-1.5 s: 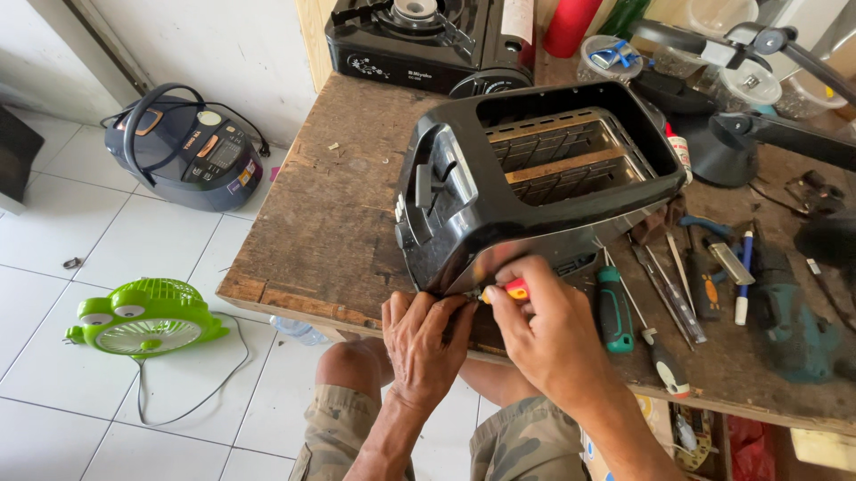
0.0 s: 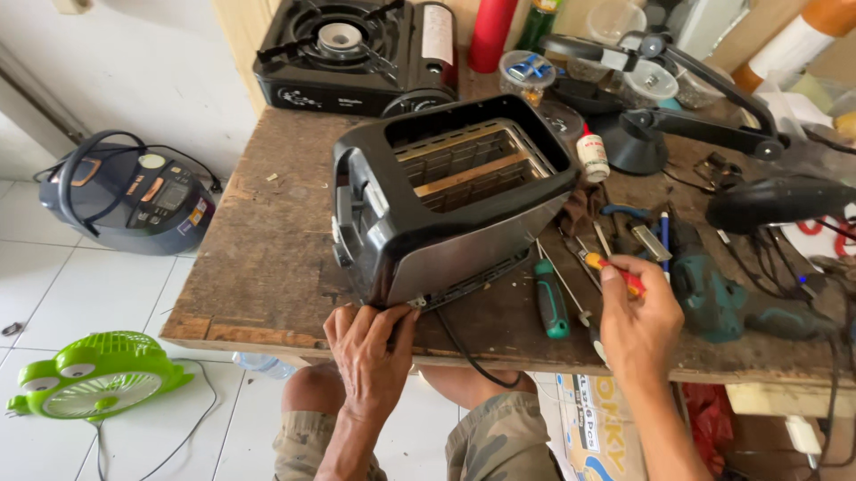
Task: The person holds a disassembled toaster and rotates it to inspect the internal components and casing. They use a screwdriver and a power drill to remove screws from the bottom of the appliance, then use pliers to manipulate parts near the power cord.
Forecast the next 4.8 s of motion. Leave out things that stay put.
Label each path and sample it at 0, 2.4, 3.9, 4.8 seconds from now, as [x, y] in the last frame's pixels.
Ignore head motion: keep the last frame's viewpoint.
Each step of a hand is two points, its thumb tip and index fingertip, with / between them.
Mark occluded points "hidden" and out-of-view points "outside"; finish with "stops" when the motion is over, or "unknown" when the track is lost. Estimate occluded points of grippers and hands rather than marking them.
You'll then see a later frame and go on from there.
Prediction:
red and yellow screwdriver: [613, 273] [583, 275] stops
teal cordless drill: [729, 302] [633, 303] [500, 305] [497, 263]
left hand: [414, 311]/[408, 313] [404, 305]/[377, 313] stops
right hand: [606, 275]/[605, 267] [631, 429]/[593, 331] [491, 352]/[479, 280] [478, 316]/[449, 285]

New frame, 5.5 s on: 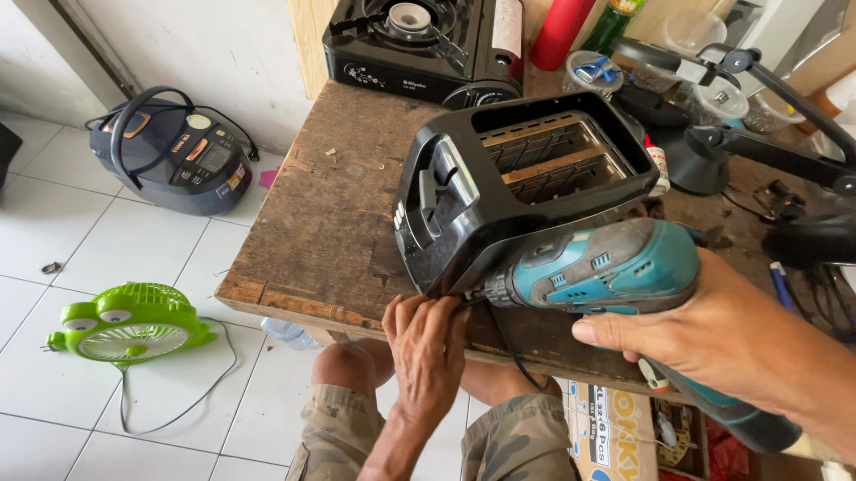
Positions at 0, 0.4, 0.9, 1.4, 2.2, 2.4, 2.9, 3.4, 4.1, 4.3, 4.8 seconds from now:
black and steel toaster: [519, 190] [522, 192] [521, 192] [522, 194] [515, 197] [516, 197] [509, 197] [509, 197] [493, 203] [489, 205] [487, 209]
teal cordless drill: [615, 277] [624, 286] [626, 291] outside [737, 325] [725, 309] [747, 326] stops
left hand: [465, 312]/[459, 304] [475, 301]/[469, 300] [473, 300]/[468, 300] [475, 297]/[465, 304] [465, 316]/[462, 307] [460, 318]/[459, 308] [487, 348]/[489, 329] [515, 369]/[511, 328] [386, 246]/[374, 224] stops
right hand: [579, 330]/[576, 320] [584, 340]/[575, 317] [592, 345]/[577, 312] [840, 397]/[806, 372] [742, 361]/[773, 301] [732, 357]/[765, 283] [677, 367]/[696, 326] [529, 384]/[525, 379] [680, 227]/[668, 212] [651, 188]/[650, 173] [656, 180]/[659, 180]

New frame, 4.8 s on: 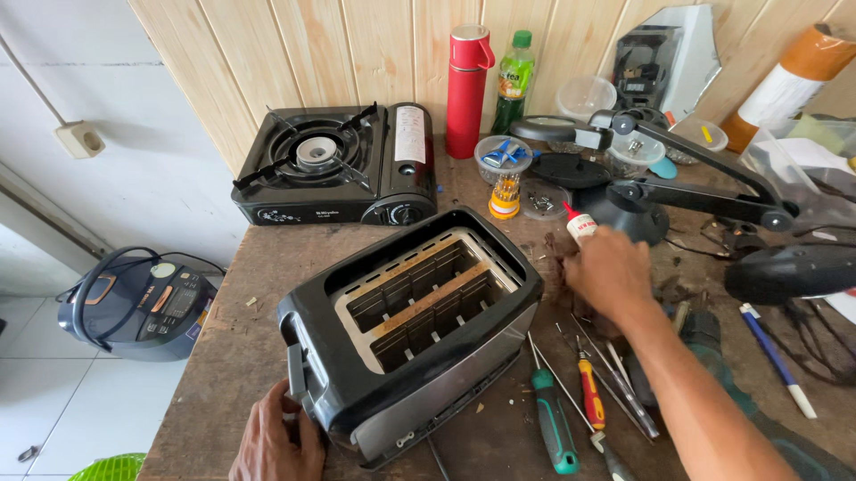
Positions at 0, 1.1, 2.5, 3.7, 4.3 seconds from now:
black and steel toaster: [408, 334] [406, 332] [416, 332] [405, 324] [415, 317]
round black plastic base plate: [568, 171] [542, 236] [546, 281] stops
left hand: [305, 409]/[293, 382] [306, 411]/[295, 379] [367, 480]/[301, 414] [348, 442]/[308, 410] [349, 443]/[311, 406]
right hand: [580, 257]/[586, 254] [556, 290]/[560, 298] [482, 452]/[490, 405] [407, 450]/[422, 449] [404, 439]/[434, 459]

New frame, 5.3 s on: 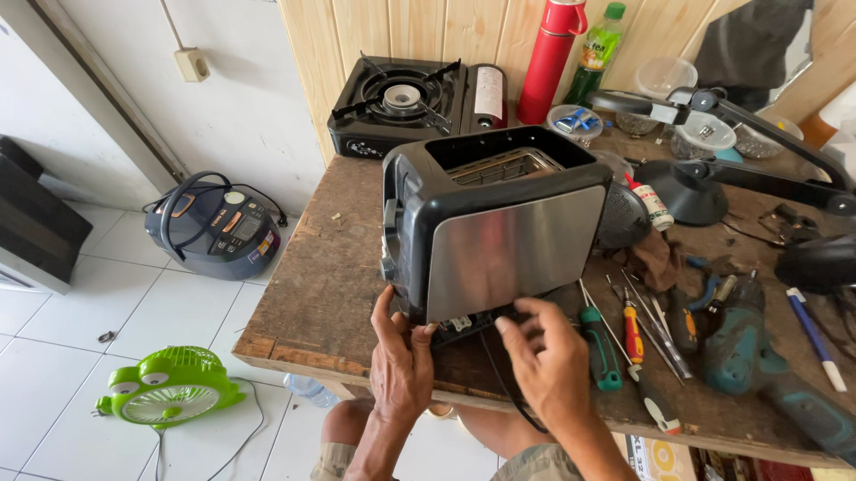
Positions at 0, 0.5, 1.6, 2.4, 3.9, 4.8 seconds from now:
black and steel toaster: [492, 230] [477, 223] [474, 206] [474, 201] [464, 199] [453, 218]
left hand: [423, 323]/[391, 290] [427, 316]/[391, 288] [385, 262]/[377, 259] [391, 274]/[368, 240] [377, 274]/[377, 267] [375, 295]/[351, 224]
right hand: [502, 324]/[516, 305] [538, 304]/[555, 273] [531, 278]/[547, 234] [532, 277]/[543, 234] [524, 261]/[535, 231] [530, 256]/[530, 252]

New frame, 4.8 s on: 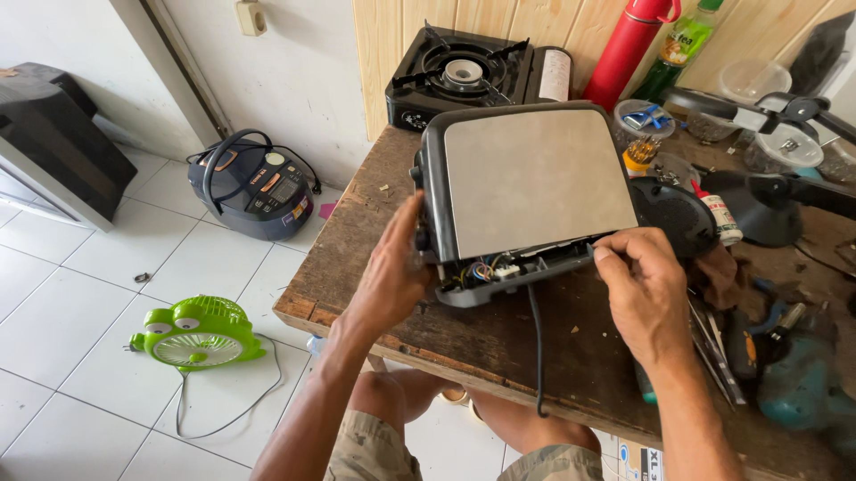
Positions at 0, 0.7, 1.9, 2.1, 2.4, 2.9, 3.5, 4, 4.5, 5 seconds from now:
black and steel toaster: [524, 200] [518, 212] [524, 220] [525, 221] [528, 222] [517, 221] [513, 221] [532, 218] stops
blue-handled pliers: [776, 302] [776, 302] [776, 302] [776, 302] [776, 302] [776, 302] [769, 290] [770, 283] [833, 268] [656, 432]
left hand: [431, 271]/[415, 194] [419, 281]/[429, 239] [440, 295]/[425, 243] [440, 295]/[425, 245] [444, 296]/[427, 247] [446, 301]/[428, 250] [439, 314]/[420, 250] stops
right hand: [602, 251]/[600, 248] [437, 294]/[505, 247] [472, 336]/[529, 291] [477, 349]/[530, 302] [487, 360]/[540, 315] [589, 396]/[638, 359] [757, 302]/[801, 301] [751, 291]/[788, 311] [572, 381]/[587, 355] [671, 423]/[614, 398]

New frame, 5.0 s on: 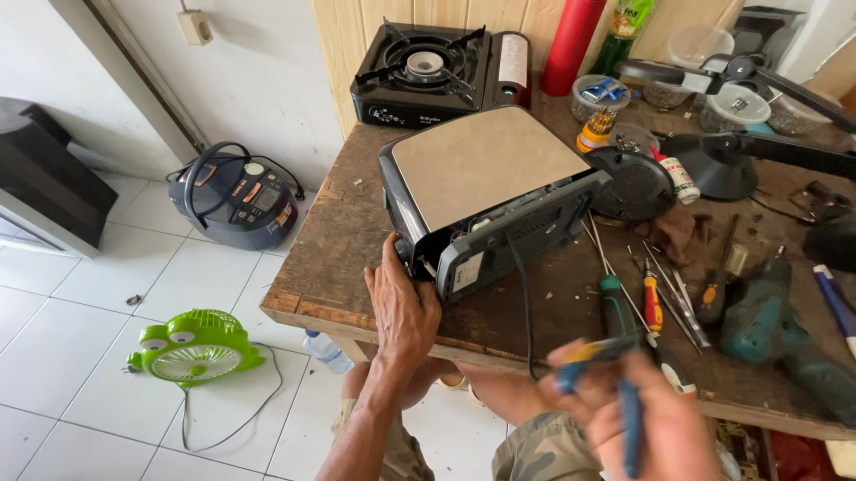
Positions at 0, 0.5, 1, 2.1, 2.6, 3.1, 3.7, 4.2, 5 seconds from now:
blue-handled pliers: [615, 371] [483, 379] [473, 391] [434, 328] [435, 330] [441, 330] [437, 330] [447, 328] [429, 337]
left hand: [418, 289]/[394, 237] [416, 290]/[391, 236] [416, 290]/[391, 237] [421, 291]/[389, 239] [426, 295]/[389, 239] [405, 292]/[391, 241] [433, 299]/[392, 239] [411, 288]/[393, 239] [414, 282]/[388, 229]
right hand: [627, 362]/[579, 348] [495, 396]/[475, 345] [480, 395]/[470, 330] [427, 347]/[406, 309] [429, 346]/[406, 316] [436, 346]/[410, 323] [433, 348]/[406, 325] [434, 331]/[422, 332] [424, 343]/[414, 342]

